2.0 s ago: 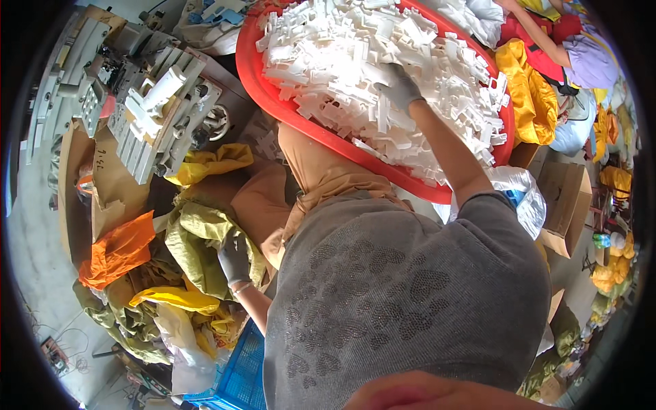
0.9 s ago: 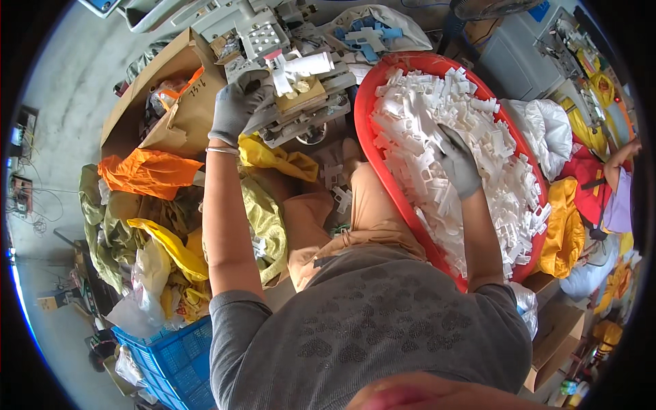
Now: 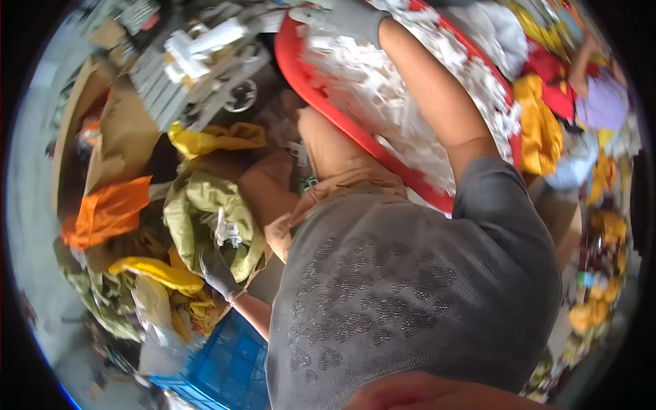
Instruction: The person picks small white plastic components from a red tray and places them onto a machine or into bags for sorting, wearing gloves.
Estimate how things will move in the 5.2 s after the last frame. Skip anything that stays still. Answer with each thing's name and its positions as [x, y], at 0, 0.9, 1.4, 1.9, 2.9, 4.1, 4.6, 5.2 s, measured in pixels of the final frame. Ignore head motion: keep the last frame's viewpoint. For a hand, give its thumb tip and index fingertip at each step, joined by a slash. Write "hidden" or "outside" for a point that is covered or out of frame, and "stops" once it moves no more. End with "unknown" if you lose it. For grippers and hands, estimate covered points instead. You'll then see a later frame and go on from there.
white plastic toy gun shell: [199, 49] [199, 49] [199, 49] [199, 49] [187, 219] hidden hidden hidden
white plastic toy gun shell: hidden hidden [384, 120] [386, 113] [215, 36] stops
white plastic toy gun shell: hidden hidden hidden hidden hidden hidden [392, 114] [375, 71]
left hand: [213, 244]/[203, 241] [249, 221]/[244, 214] [224, 171]/[218, 161] [193, 73]/[180, 53] [197, 243]/[187, 240] [246, 222]/[243, 215] [233, 179]/[228, 170] [192, 68]/[186, 53]
right hand: [309, 17]/[300, 6] [390, 91]/[381, 83] [394, 134]/[392, 118] [401, 119]/[397, 105] [253, 31]/[227, 23] [371, 94]/[370, 74] [405, 123]/[401, 105] [400, 88]/[393, 71]

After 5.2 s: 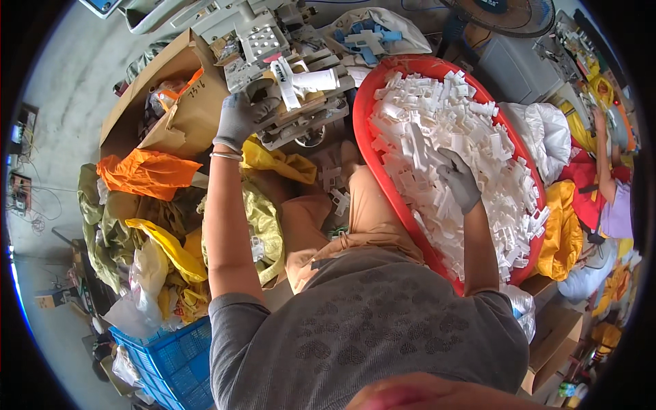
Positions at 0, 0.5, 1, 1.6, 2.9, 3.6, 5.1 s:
white plastic toy gun shell: [301, 82] [241, 149] [251, 240] hidden hidden hidden hidden
white plastic toy gun shell: [422, 148] [312, 70] [298, 79] [298, 79] [298, 79] [227, 219] hidden
white plastic toy gun shell: hidden hidden hidden hidden [416, 141] [294, 83] [297, 81]
left hand: [273, 99]/[270, 84] [233, 177]/[220, 165] [238, 247]/[231, 241] [275, 243]/[274, 236] [272, 97]/[269, 80] [227, 240]/[217, 232] [260, 183]/[258, 173]
right hand: [441, 167]/[438, 150] [344, 82]/[335, 63] [398, 116]/[394, 103] [437, 205]/[438, 186] [433, 164]/[423, 153] [325, 87]/[307, 70] [436, 183]/[439, 164]

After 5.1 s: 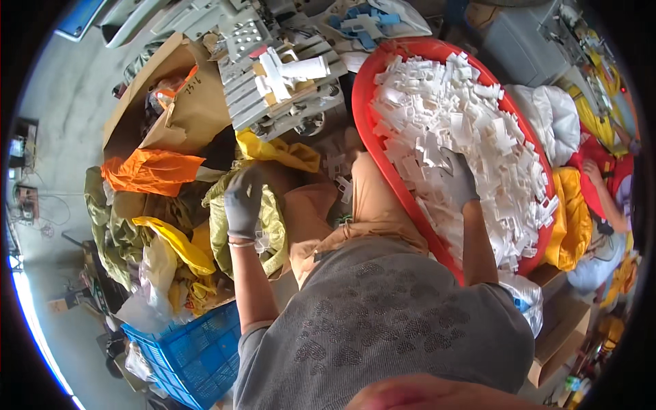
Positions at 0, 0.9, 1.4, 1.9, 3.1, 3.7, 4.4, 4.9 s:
white plastic toy gun shell: [288, 73] [288, 73] [226, 208] [253, 235] hidden hidden hidden hidden
white plastic toy gun shell: [434, 154] [405, 102] [284, 75] [286, 75] [286, 75] [287, 66] [231, 203] [254, 235]
white plastic toy gun shell: hidden hidden hidden hidden [423, 151] [414, 145] [286, 74] [292, 71]
left hand: [257, 177]/[255, 166] [258, 94]/[251, 77] [226, 232]/[213, 224] [269, 248]/[268, 239] [247, 146]/[242, 132] [262, 85]/[255, 74] [232, 226]/[218, 217] [280, 244]/[277, 237]
right hand: [440, 169]/[442, 149] [424, 127]/[420, 108] [318, 75]/[295, 66] [447, 151]/[445, 141] [440, 168]/[439, 151] [434, 164]/[432, 147] [318, 76]/[303, 62] [450, 136]/[448, 127]

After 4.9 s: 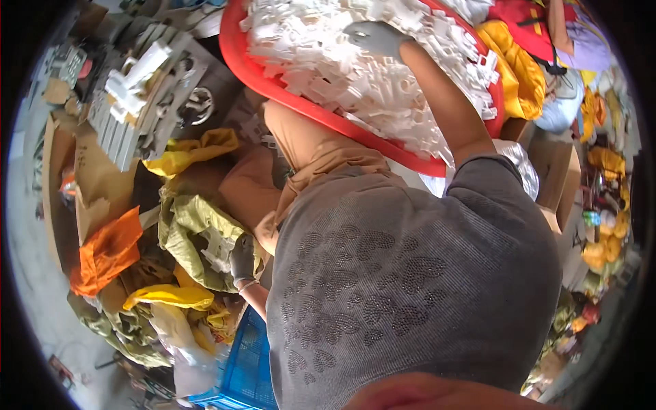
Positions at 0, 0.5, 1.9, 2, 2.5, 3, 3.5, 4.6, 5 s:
white plastic toy gun shell: [135, 81] [135, 81] [135, 81] [135, 81] [129, 164] [194, 241] [223, 249] hidden hidden
white plastic toy gun shell: hidden hidden [325, 53] [320, 52] [174, 35] [135, 91] stops
left hand: [246, 239]/[240, 234] [240, 226]/[235, 219] [127, 131]/[113, 120] [128, 121]/[116, 109] [149, 197]/[130, 196] [216, 255]/[205, 258] [224, 255]/[220, 257] [187, 237]/[181, 235] [218, 252]/[214, 248]
right hand: [346, 39]/[340, 32] [356, 91]/[341, 83] [354, 61]/[347, 47] [350, 60]/[343, 46] [227, 20]/[214, 11] [161, 60]/[143, 59] [304, 85]/[293, 77] [350, 74]/[345, 64] [338, 29]/[334, 10]

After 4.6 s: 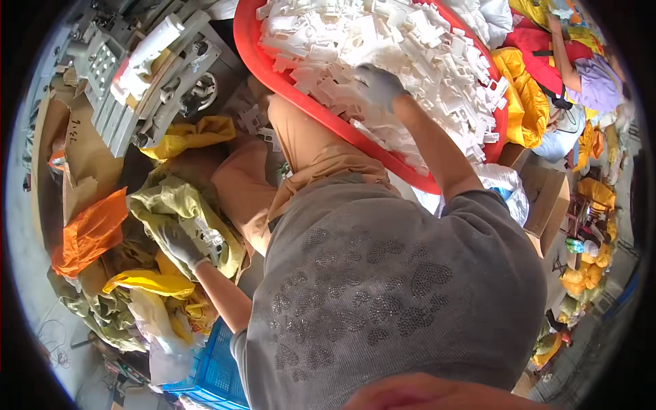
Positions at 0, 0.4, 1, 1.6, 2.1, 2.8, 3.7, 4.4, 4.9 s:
white plastic toy gun shell: [144, 59] [144, 59] [144, 59] [70, 89] [129, 222] [189, 231] hidden hidden hidden
white plastic toy gun shell: hidden hidden [362, 40] outside [142, 59] [140, 59] [140, 59] [140, 59] [102, 111]
white plastic toy gun shell: hidden hidden hidden hidden hidden hidden hidden [362, 116] [259, 1]
left hand: [172, 223]/[166, 220] [202, 242]/[199, 237] [123, 107]/[110, 94] [83, 129]/[82, 119] [147, 242]/[142, 234] [204, 230]/[200, 225] [207, 217]/[203, 210] [117, 128]/[107, 117] [111, 151]/[97, 145]
right hand: [361, 78]/[357, 68] [355, 31]/[354, 11] [387, 38]/[375, 21] outside [180, 30]/[164, 20] [360, 38]/[362, 23] [357, 99]/[343, 84] [378, 119]/[359, 108] [303, 17]/outside

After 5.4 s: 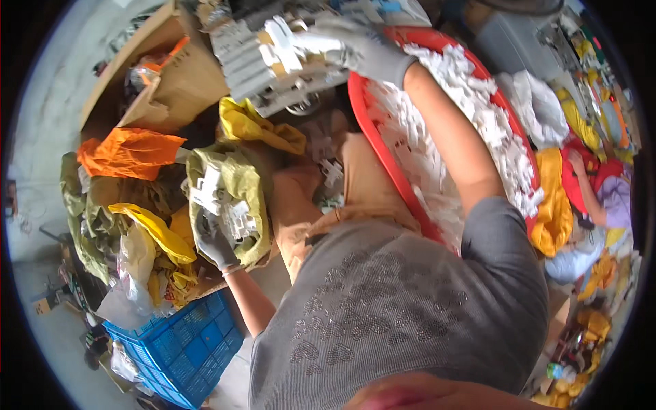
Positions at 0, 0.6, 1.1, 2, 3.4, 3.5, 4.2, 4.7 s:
white plastic toy gun shell: [208, 192] [234, 212] hidden hidden hidden hidden hidden hidden
white plastic toy gun shell: [291, 44] [294, 45] [294, 45] [277, 34] [232, 208] [232, 209] hidden hidden
white plastic toy gun shell: hidden hidden [419, 134] [402, 71] [289, 44] [289, 44] [289, 44] [275, 39]
white plastic toy gun shell: hidden hidden hidden hidden hidden hidden [427, 133] [414, 61]
left hand: [208, 214]/[201, 209] [262, 208]/[260, 202] [255, 207]/[253, 199] [253, 64]/[245, 49] [260, 211]/[257, 202] [259, 212]/[256, 203] [246, 83]/[238, 66] [248, 68]/[240, 51]
right hand: [330, 49]/[314, 31] [421, 129]/[418, 116] [430, 138]/[423, 127] [420, 101]/[415, 79] [406, 151]/[405, 147] [406, 148]/[405, 143] [445, 139]/[447, 128] [444, 84]/[436, 72]

